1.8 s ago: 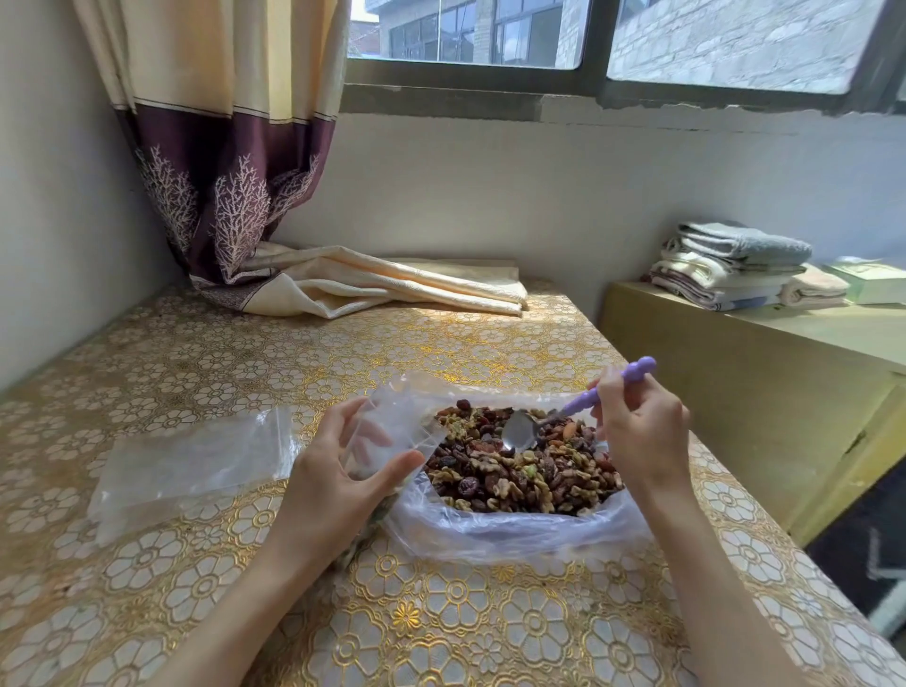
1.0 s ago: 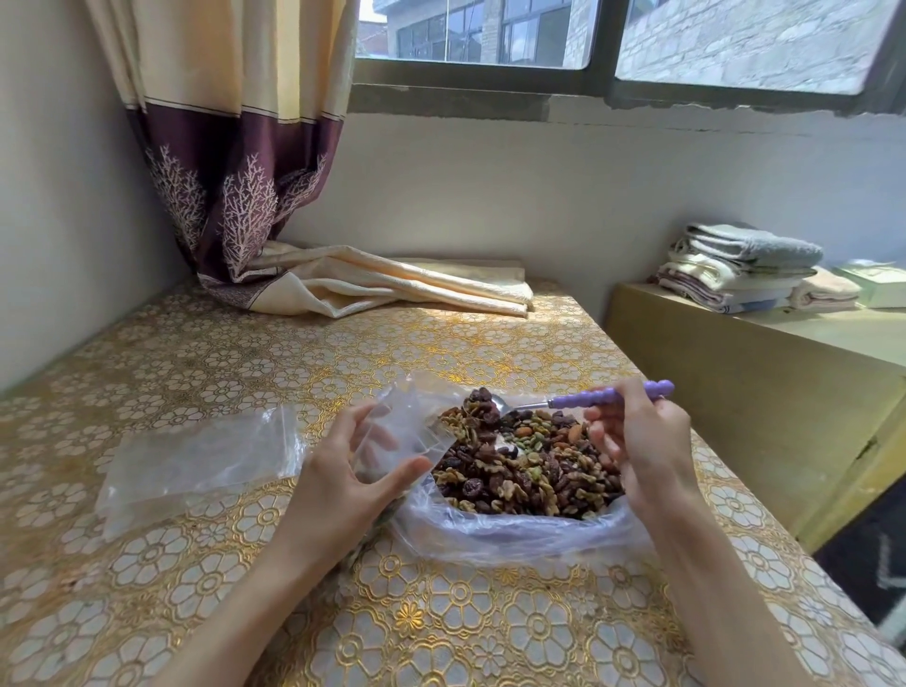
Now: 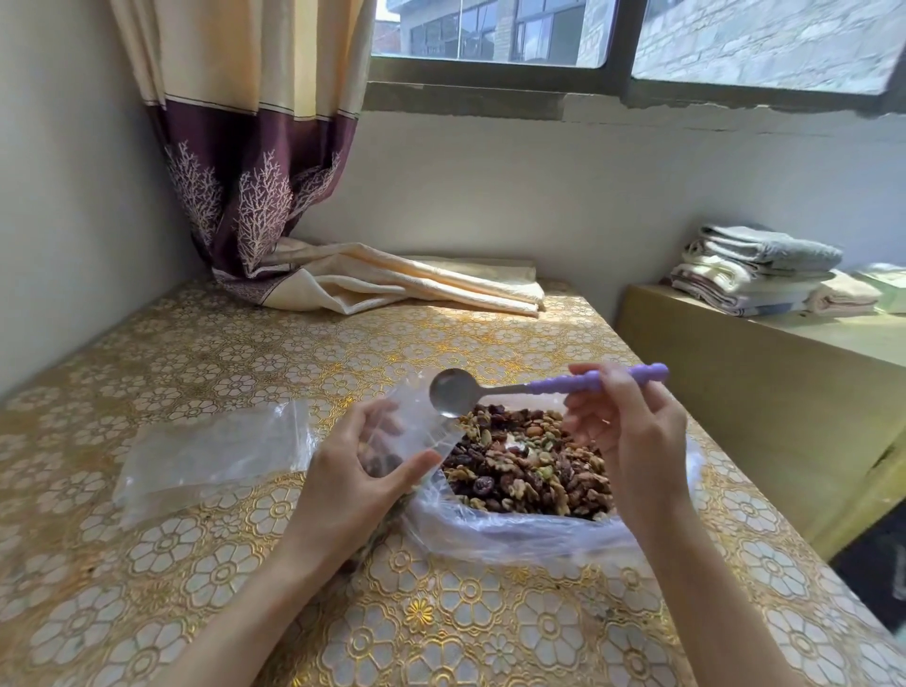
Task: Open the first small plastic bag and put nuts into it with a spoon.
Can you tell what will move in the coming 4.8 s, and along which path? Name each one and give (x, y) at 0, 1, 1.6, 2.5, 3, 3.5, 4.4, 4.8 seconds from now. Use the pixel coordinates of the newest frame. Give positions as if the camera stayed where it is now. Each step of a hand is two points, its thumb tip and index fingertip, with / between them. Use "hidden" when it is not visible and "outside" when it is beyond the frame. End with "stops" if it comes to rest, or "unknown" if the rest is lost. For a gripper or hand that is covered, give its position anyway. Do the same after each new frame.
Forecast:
metal spoon with purple handle: (548, 385) (595, 419) (585, 391) (511, 397) (611, 398) (580, 420) (512, 402) (453, 430)
left hand: (443, 460)/(408, 401) (440, 468)/(403, 395) (449, 488)/(413, 402) (437, 461)/(401, 398) (442, 516)/(408, 403) (396, 506)/(381, 409) (407, 502)/(388, 432) (409, 502)/(385, 432)
right hand: (596, 364)/(569, 376) (631, 378)/(602, 410) (632, 353)/(599, 384) (562, 381)/(529, 383) (644, 360)/(620, 385) (607, 383)/(584, 414) (557, 369)/(526, 395) (489, 410)/(464, 411)

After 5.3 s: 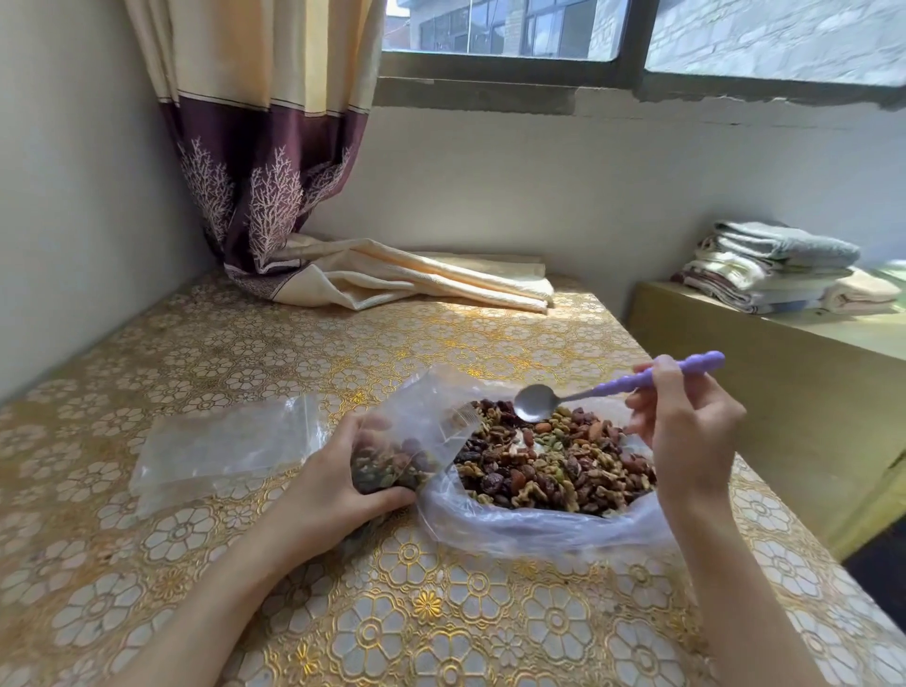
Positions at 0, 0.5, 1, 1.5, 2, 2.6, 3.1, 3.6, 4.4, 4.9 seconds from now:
metal spoon with purple handle: (617, 385) (585, 411) (583, 415) (590, 386) (480, 415) (613, 388) (565, 416) (576, 410) (479, 411) (609, 384)
small clear zip bag with nuts: (392, 465) (393, 462) (393, 463) (394, 464) (393, 461) (377, 450) (376, 446) (387, 454) (392, 457) (385, 452)
left hand: (418, 497)/(395, 429) (420, 495)/(394, 425) (417, 494)/(393, 432) (420, 493)/(398, 456) (424, 498)/(397, 436) (411, 475)/(385, 425) (409, 469)/(382, 417) (413, 476)/(396, 430) (421, 490)/(397, 421) (408, 474)/(388, 427)
right hand: (660, 357)/(634, 372) (610, 384)/(586, 414) (622, 400)/(594, 413) (638, 365)/(607, 387) (522, 398)/(494, 395) (657, 359)/(626, 377) (593, 387)/(568, 415) (615, 395)/(583, 410) (515, 392)/(494, 394) (656, 355)/(624, 373)

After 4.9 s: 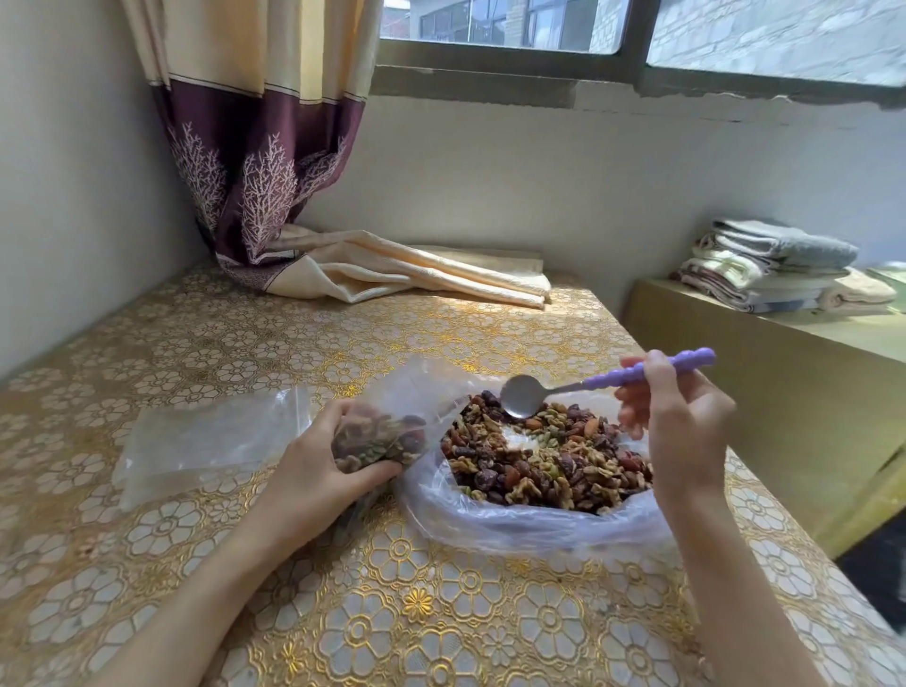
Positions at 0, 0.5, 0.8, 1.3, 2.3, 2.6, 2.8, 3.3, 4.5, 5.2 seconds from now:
metal spoon with purple handle: (606, 380) (596, 415) (591, 414) (598, 376) (594, 369) (611, 403) (580, 409) (579, 407) (471, 402) (612, 390)
small clear zip bag with nuts: (377, 446) (374, 444) (389, 450) (389, 453) (390, 451) (382, 448) (377, 444) (386, 447) (381, 445) (337, 420)
left hand: (401, 469)/(380, 421) (405, 463)/(382, 418) (411, 477)/(394, 427) (410, 488)/(394, 427) (419, 487)/(399, 420) (412, 472)/(389, 423) (408, 467)/(387, 419) (414, 472)/(395, 426) (414, 463)/(385, 414) (378, 404)/(347, 376)
right hand: (654, 350)/(621, 368) (626, 385)/(604, 409) (621, 389)/(595, 411) (655, 341)/(622, 371) (646, 351)/(611, 365) (649, 362)/(606, 393) (607, 380)/(576, 413) (612, 391)/(585, 406) (509, 390)/(487, 381) (659, 347)/(622, 381)

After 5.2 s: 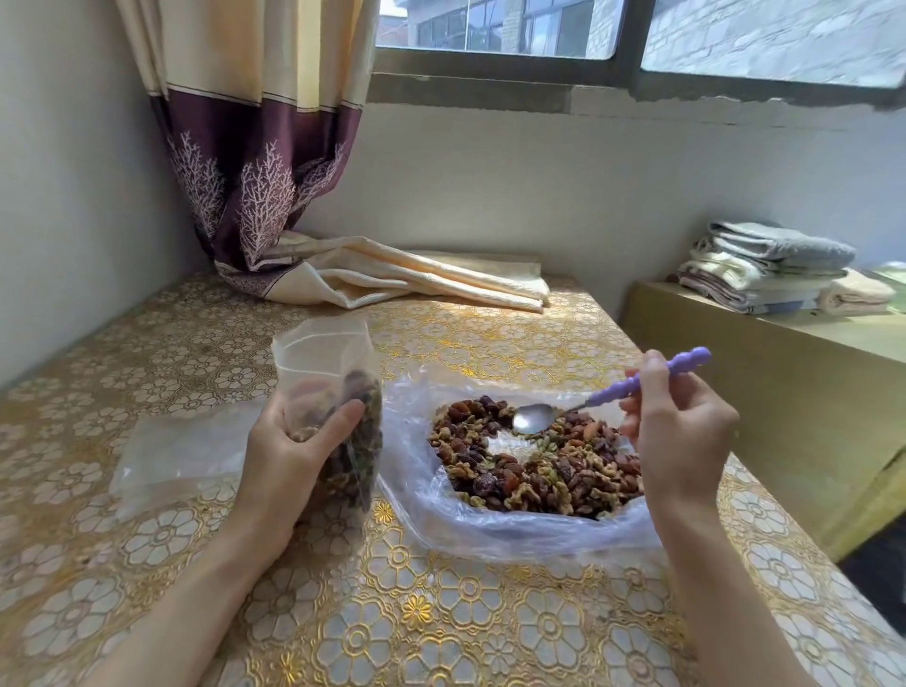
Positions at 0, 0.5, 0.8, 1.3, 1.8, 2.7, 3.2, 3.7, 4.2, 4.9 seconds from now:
metal spoon with purple handle: (610, 394) (601, 405) (575, 409) (593, 398) (577, 367) (592, 379) (559, 401) (549, 410) (563, 396) (496, 378)
small clear zip bag with nuts: (334, 426) (340, 427) (349, 432) (384, 442) (393, 445) (380, 440) stops
left hand: (375, 410)/(345, 382) (370, 417)/(361, 395) (379, 421)/(361, 391) (409, 475)/(388, 403) (402, 482)/(394, 393) (410, 461)/(385, 406) (406, 457)/(384, 405) (407, 459)/(383, 405) (411, 469)/(391, 413) (419, 465)/(386, 408)
right hand: (656, 350)/(619, 385) (634, 360)/(609, 394) (600, 380)/(569, 410) (633, 378)/(605, 401) (632, 340)/(596, 368) (633, 350)/(601, 375) (583, 375)/(558, 399) (571, 381)/(544, 413) (603, 376)/(572, 397) (539, 377)/(513, 366)

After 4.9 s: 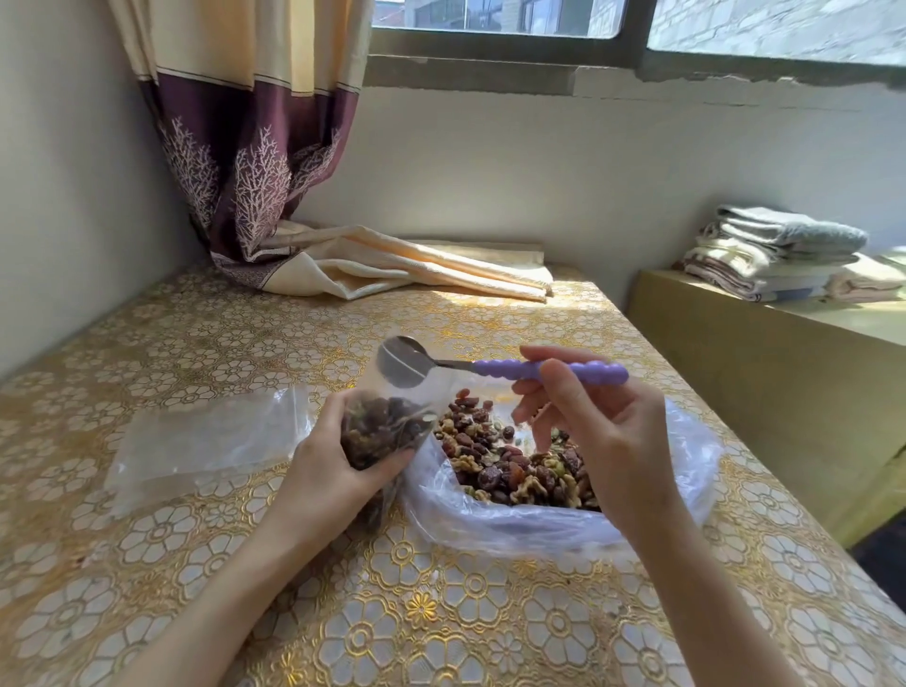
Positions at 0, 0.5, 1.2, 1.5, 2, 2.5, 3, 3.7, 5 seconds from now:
metal spoon with purple handle: (503, 368) (602, 379) (549, 409) (575, 399) (576, 361) (526, 369) (618, 373) (665, 399) (503, 349)
small clear zip bag with nuts: (384, 435) (334, 411) (347, 427) (367, 435) (401, 451) (389, 446) stops
left hand: (422, 459)/(387, 400) (373, 418)/(347, 374) (385, 422)/(355, 386) (397, 448)/(368, 374) (437, 487)/(417, 403) (427, 470)/(394, 390) (416, 457)/(388, 393) stops
right hand: (547, 367)/(520, 356) (633, 350)/(608, 382) (578, 373)/(556, 407) (616, 365)/(590, 390) (634, 330)/(597, 358) (577, 358)/(546, 358) (669, 344)/(639, 365) (695, 371)/(684, 391) (555, 299)/(529, 342)

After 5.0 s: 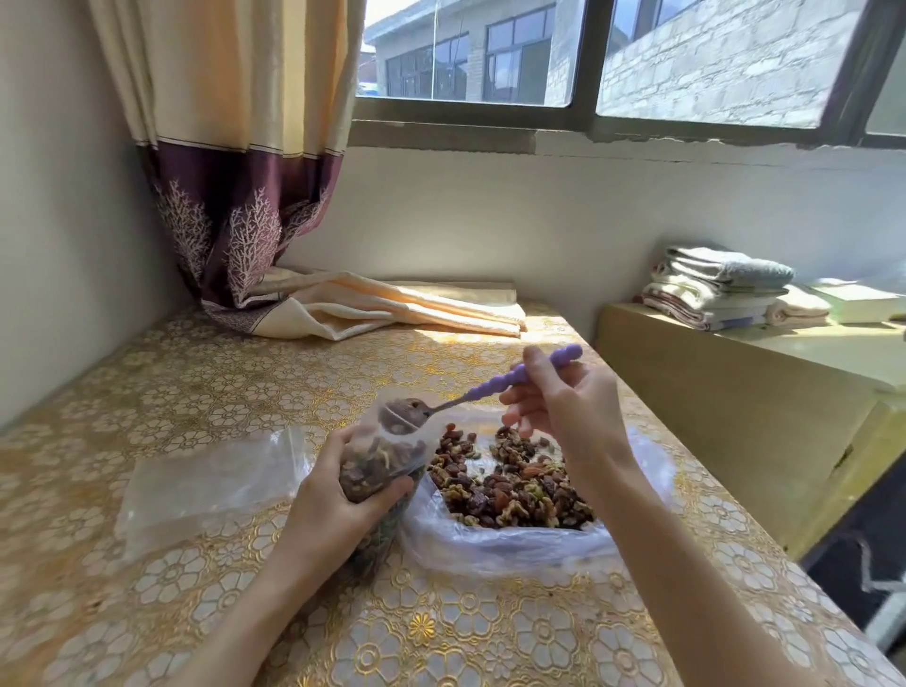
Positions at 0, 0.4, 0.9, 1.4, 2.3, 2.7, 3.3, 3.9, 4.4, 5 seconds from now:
metal spoon with purple handle: (484, 390) (475, 365) (605, 412) (549, 434) (472, 361) (478, 356) (597, 409) (570, 428) (549, 379) (421, 339)
small clear zip bag with nuts: (379, 479) (365, 476) (342, 465) (362, 462) (368, 462) (365, 459) (367, 465) (364, 463) (371, 462) (361, 452)
left hand: (414, 492)/(383, 427) (398, 468)/(368, 425) (374, 449)/(345, 422) (388, 477)/(361, 430) (394, 487)/(367, 426) (391, 483)/(364, 424) (392, 498)/(362, 429) (389, 496)/(359, 432) (399, 496)/(369, 437) (389, 480)/(359, 433)
right hand: (526, 345)/(506, 383) (523, 336)/(501, 351) (632, 377)/(607, 409) (572, 404)/(560, 430) (513, 331)/(493, 355) (519, 338)/(500, 348) (630, 365)/(613, 394) (592, 382)/(582, 414) (598, 341)/(574, 368) (447, 290)/(435, 324)

